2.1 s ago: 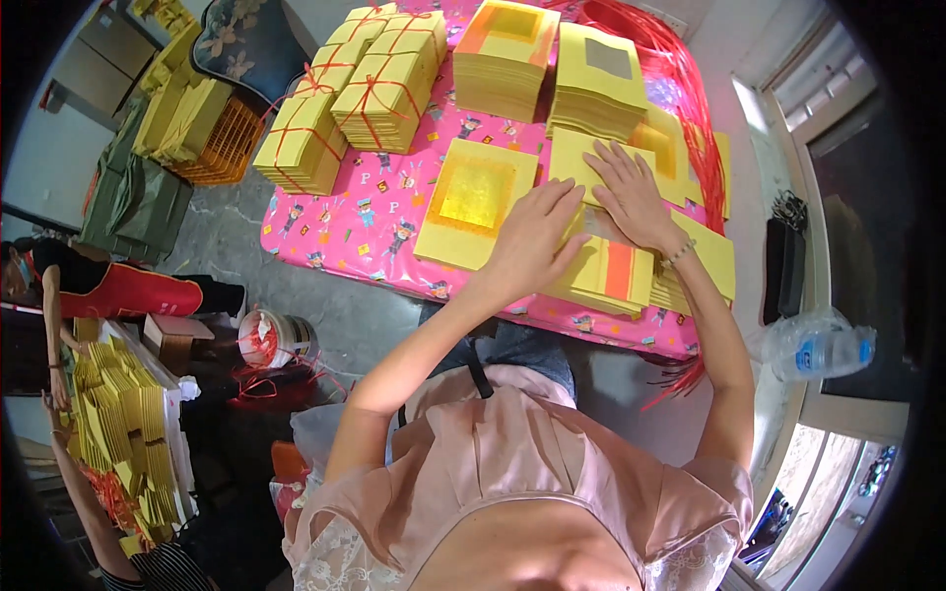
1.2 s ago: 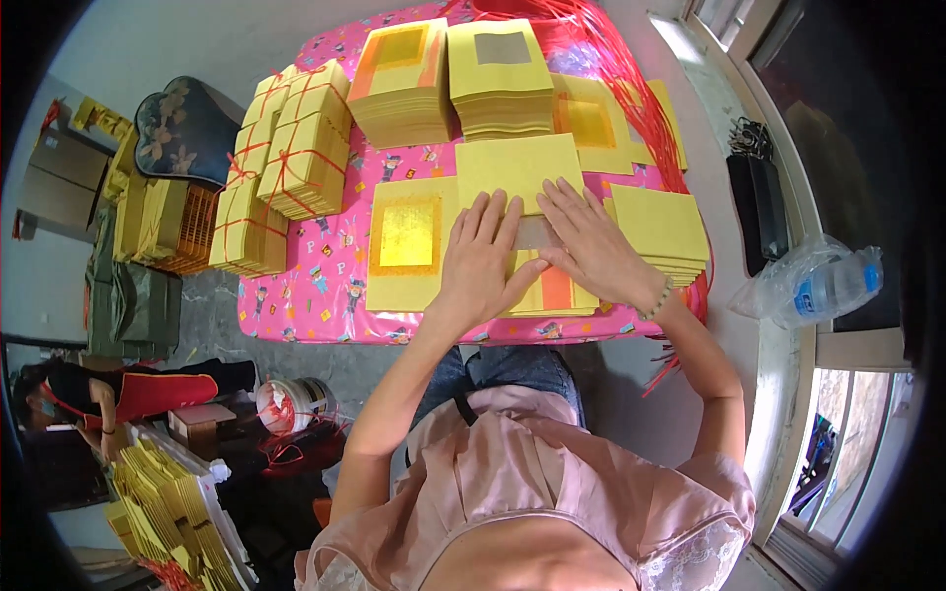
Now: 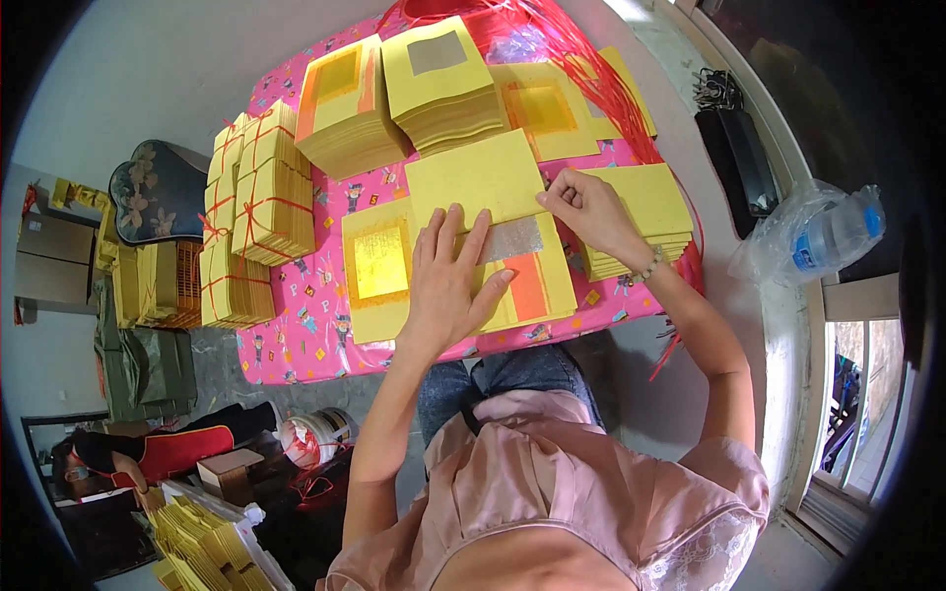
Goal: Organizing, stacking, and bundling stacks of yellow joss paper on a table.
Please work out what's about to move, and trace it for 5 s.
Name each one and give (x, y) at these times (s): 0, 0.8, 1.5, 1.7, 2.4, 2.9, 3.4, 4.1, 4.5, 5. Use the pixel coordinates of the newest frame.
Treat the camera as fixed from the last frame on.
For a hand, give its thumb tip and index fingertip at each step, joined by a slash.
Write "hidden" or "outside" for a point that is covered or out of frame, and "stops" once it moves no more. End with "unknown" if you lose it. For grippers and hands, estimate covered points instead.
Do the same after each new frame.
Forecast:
folded yellow joss paper: (475, 182) (464, 189) (461, 191) (463, 190) (499, 156) (641, 161) (632, 200) (630, 212) (627, 211) (621, 222)
left hand: (509, 274)/(482, 215) (518, 270)/(487, 211) (480, 276)/(460, 221) (467, 268)/(452, 216) (463, 189)/(480, 165) (642, 302)/(667, 268) (616, 300)/(633, 253) (619, 310)/(632, 260) (622, 290)/(631, 240) (626, 301)/(631, 247)
right hand: (541, 198)/(556, 204) (523, 260)/(508, 200) (525, 257)/(501, 209) (521, 237)/(499, 199) (553, 153)/(559, 114) (683, 159)/(673, 141) (672, 191)/(672, 174) (672, 206)/(676, 183) (668, 209)/(670, 185) (642, 223)/(645, 186)

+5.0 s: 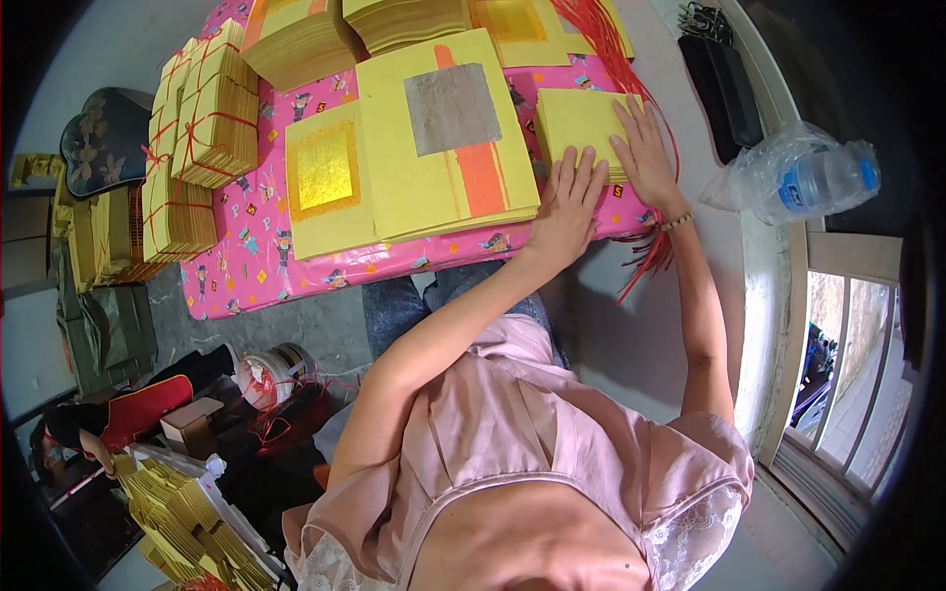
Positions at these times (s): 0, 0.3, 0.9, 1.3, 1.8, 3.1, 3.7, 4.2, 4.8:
folded yellow joss paper: (591, 130) (592, 126) (600, 104) stops
gold-foil joss paper sheet: (327, 174) (327, 174) (327, 174) (327, 174) (327, 174) (349, 168) (344, 164) (338, 144) (302, 98)
left hand: (592, 219)/(601, 161) (599, 221)/(604, 162) (599, 258)/(614, 223) (415, 286)/(413, 273) (328, 254)/(296, 223) (356, 248)/(305, 223) stops
right hand: (613, 140)/(618, 104) (616, 140)/(619, 102) (636, 95)/(627, 77) (416, 132)/(419, 120) (386, 224)/(378, 191) (371, 127)/(359, 93) (337, 89)/(341, 82) (328, 61)/(335, 56) (329, 17)/(334, 19)

